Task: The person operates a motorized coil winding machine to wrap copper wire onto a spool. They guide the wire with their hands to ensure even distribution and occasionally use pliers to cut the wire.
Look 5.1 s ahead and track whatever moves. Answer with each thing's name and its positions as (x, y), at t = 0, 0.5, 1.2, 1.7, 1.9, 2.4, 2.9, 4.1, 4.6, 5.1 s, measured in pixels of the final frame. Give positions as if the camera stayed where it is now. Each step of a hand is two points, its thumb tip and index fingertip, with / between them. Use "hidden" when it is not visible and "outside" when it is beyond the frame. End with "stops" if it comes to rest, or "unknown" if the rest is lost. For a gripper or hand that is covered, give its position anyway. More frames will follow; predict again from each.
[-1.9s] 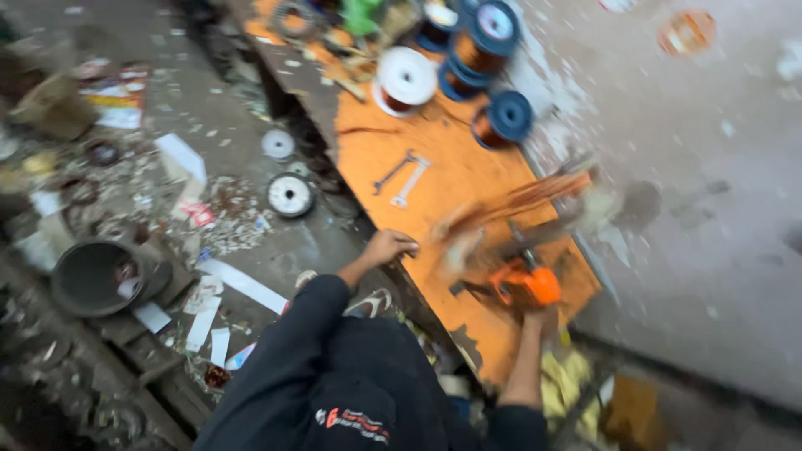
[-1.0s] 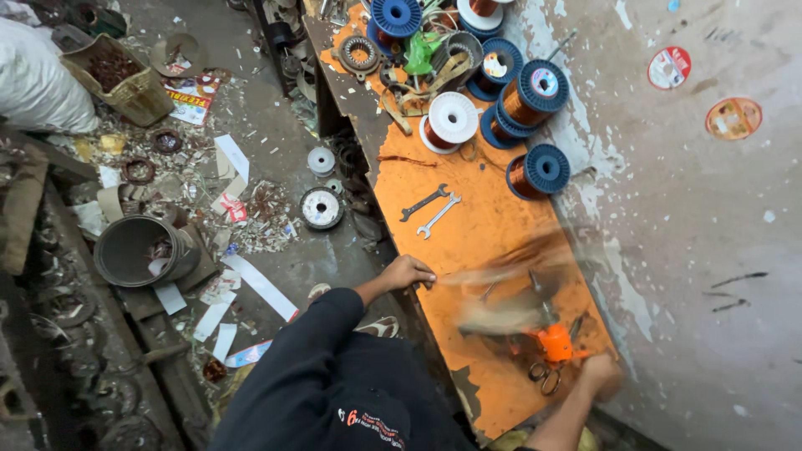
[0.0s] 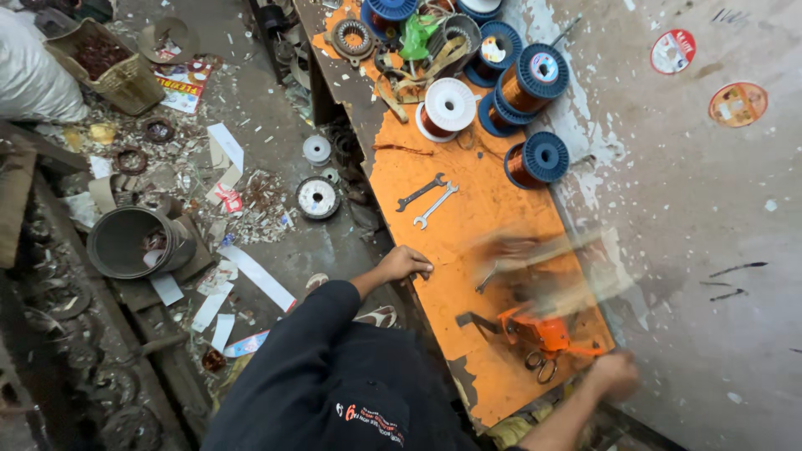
coil winding frame with copper wire: (546, 269) (549, 268) (543, 286) (537, 259) (537, 256) (524, 267) (530, 260) (534, 267) (526, 260) (521, 277)
orange winder crank handle: (584, 352) (538, 363) (573, 356) (548, 367) (573, 368) (562, 350) (564, 372) (582, 362) (536, 354) (589, 364)
left hand: (429, 267)/(429, 269) (444, 270)/(444, 273) stops
right hand: (635, 350)/(622, 364) (543, 364)/(536, 376) (603, 350)/(596, 360) (562, 382)/(548, 393) (630, 379)/(609, 396) (555, 341)/(564, 345) (614, 386)/(594, 400) (643, 368)/(624, 377) (541, 356)/(531, 365) (651, 370)/(630, 379)

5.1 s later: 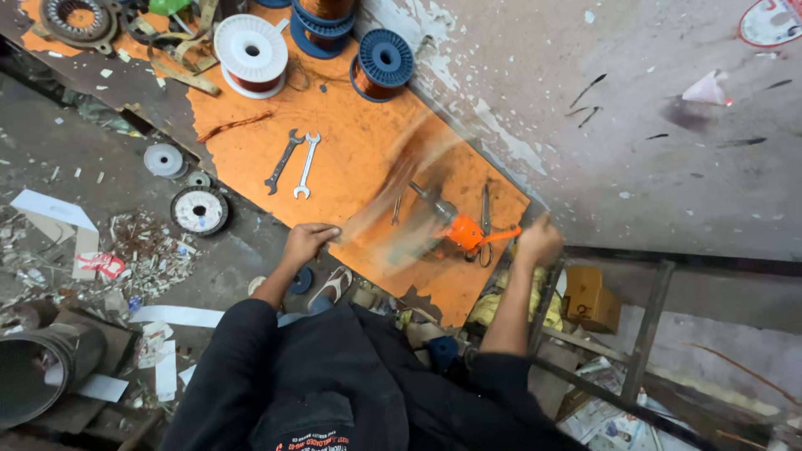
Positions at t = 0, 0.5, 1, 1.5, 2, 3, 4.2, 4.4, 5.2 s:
coil winding frame with copper wire: (411, 194) (413, 174) (428, 192) (410, 190) (404, 193) (407, 182) (421, 177) (411, 194) (408, 193)
orange winder crank handle: (501, 236) (457, 258) (493, 234) (459, 259) (485, 234) (478, 239) (462, 264) (485, 262) (473, 266)
right hand: (546, 213)/(537, 228) (465, 262)/(459, 274) (533, 208)/(527, 229) (467, 268)/(475, 275) (516, 207)/(509, 225) (490, 217)/(489, 227) (466, 275)/(468, 282) (521, 255)/(518, 275) (495, 271)/(492, 292)

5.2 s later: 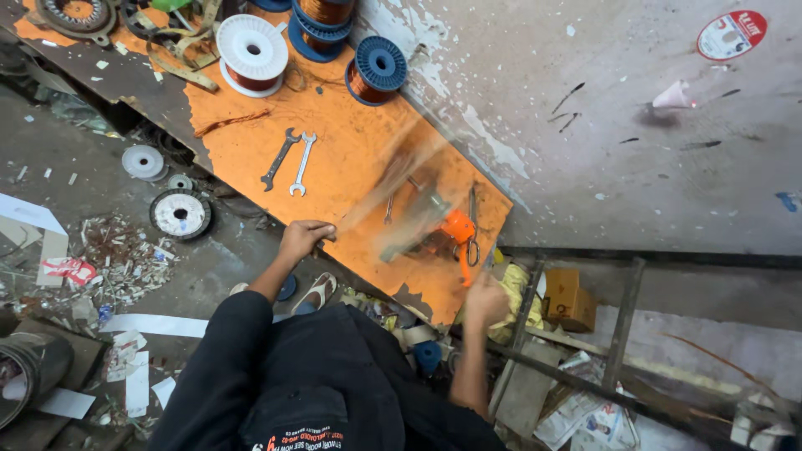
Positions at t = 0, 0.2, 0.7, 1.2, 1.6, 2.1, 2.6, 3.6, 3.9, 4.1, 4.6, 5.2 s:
coil winding frame with copper wire: (403, 190) (408, 182) (410, 182) (413, 201) (411, 197) (422, 182) (413, 180) (422, 180) (412, 200) (410, 178) (411, 186) (402, 188)
orange winder crank handle: (465, 263) (489, 246) (450, 259) (493, 234) (451, 261) (494, 230) (463, 264) (477, 263) (490, 229) (456, 245) (490, 253) (452, 257)
right hand: (487, 269)/(483, 289) (530, 228)/(521, 245) (452, 263)/(448, 272) (530, 210)/(524, 228) (453, 261)/(454, 273) (525, 208)/(519, 224) (480, 269)/(477, 287) (511, 258)/(505, 280) (517, 204)/(514, 224) (465, 227)/(466, 235) (532, 236)/(523, 256) (454, 263)/(452, 278)

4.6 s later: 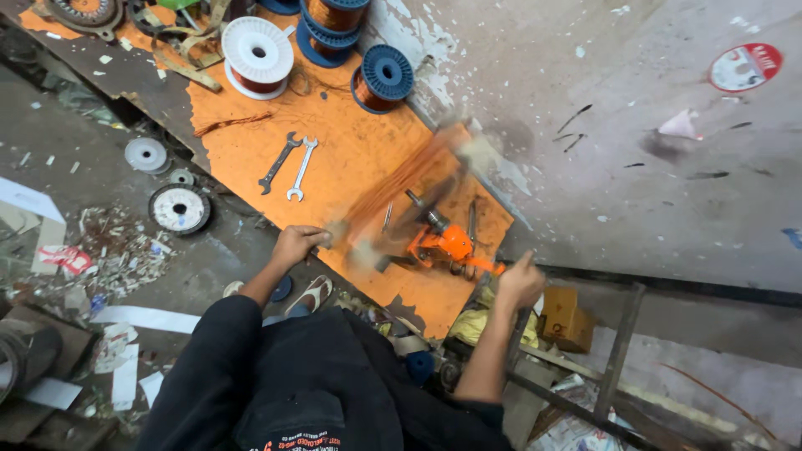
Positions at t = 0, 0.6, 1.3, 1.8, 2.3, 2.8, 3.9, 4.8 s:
coil winding frame with copper wire: (409, 195) (399, 197) (411, 187) (418, 187) (414, 189) (416, 214) (414, 187) (429, 178)
orange winder crank handle: (485, 266) (447, 268) (449, 250) (483, 264) (448, 258) (492, 256) (490, 237) (488, 263)
right hand: (527, 251)/(517, 269) (449, 275)/(446, 289) (453, 233)/(462, 237) (525, 252)/(516, 270) (452, 253)/(453, 258) (532, 236)/(526, 253) (515, 213)/(510, 228) (514, 247)/(512, 264)

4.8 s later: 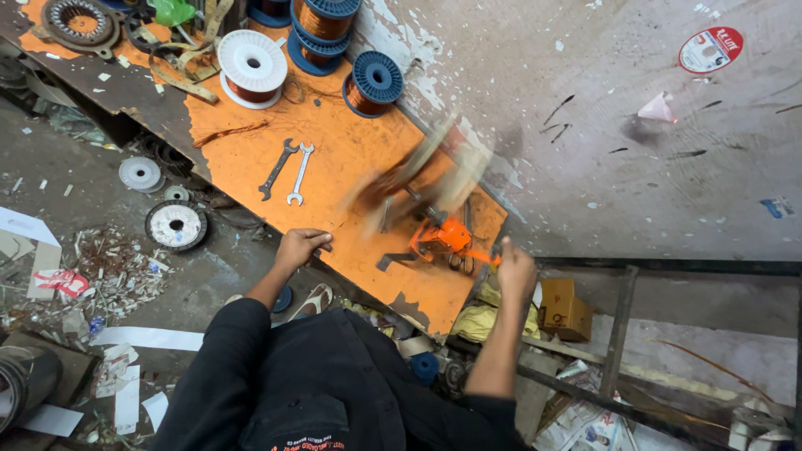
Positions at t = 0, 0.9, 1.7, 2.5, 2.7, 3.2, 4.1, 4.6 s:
coil winding frame with copper wire: (420, 178) (402, 184) (405, 207) (423, 181) (400, 206) (401, 199) (424, 168) (424, 168)
orange winder crank handle: (482, 257) (447, 265) (481, 243) (461, 243) (463, 247) (458, 246) (453, 251) hidden
right hand: (506, 239)/(505, 256) (443, 271)/(446, 265) (507, 228)/(502, 238) (465, 226)/(463, 231) (462, 238)/(462, 238) (450, 248)/(452, 246) (444, 266)/(443, 266) (457, 207)/(465, 191)

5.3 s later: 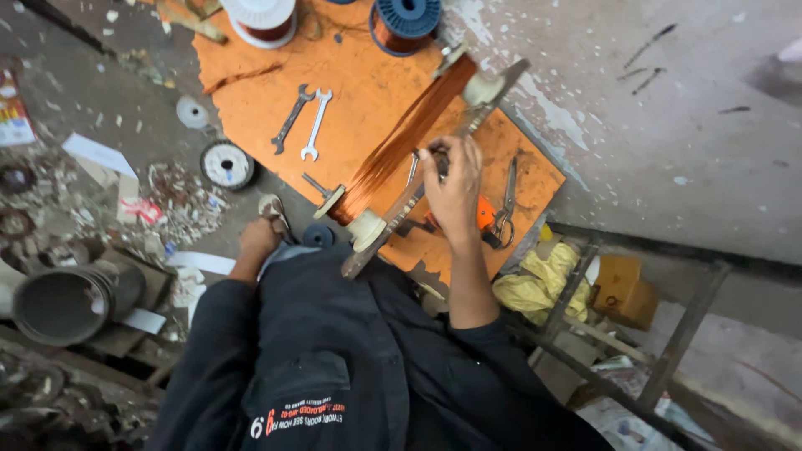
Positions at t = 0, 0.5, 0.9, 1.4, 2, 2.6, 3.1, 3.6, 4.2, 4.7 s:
coil winding frame with copper wire: (420, 150) (411, 150) (408, 145) (404, 136) (410, 131) (418, 142) (431, 134) (431, 134) (422, 144) (421, 145)
short piece of copper tie wire: (307, 32) (307, 32) (307, 32) (307, 32) (334, 24) (307, 53) (407, 220) (415, 213) (486, 221) (489, 213)
left hand: (278, 229)/(267, 206) (240, 165)/(234, 165) (289, 89)/(292, 80) (321, 63)/(326, 54) (325, 30)/(332, 31) (308, 54)/(308, 51) (397, 234)/(397, 224) (403, 211)/(403, 196) (399, 189)/(395, 146) (399, 188)/(401, 149)
right hand: (422, 150)/(436, 144) (408, 160)/(416, 158) (398, 160)/(408, 159) (390, 154)/(399, 152) (393, 153)/(402, 152) (404, 168)/(413, 160) (439, 231)/(430, 224) (421, 234)/(424, 224) (499, 225)/(506, 212) (503, 217)/(507, 208)

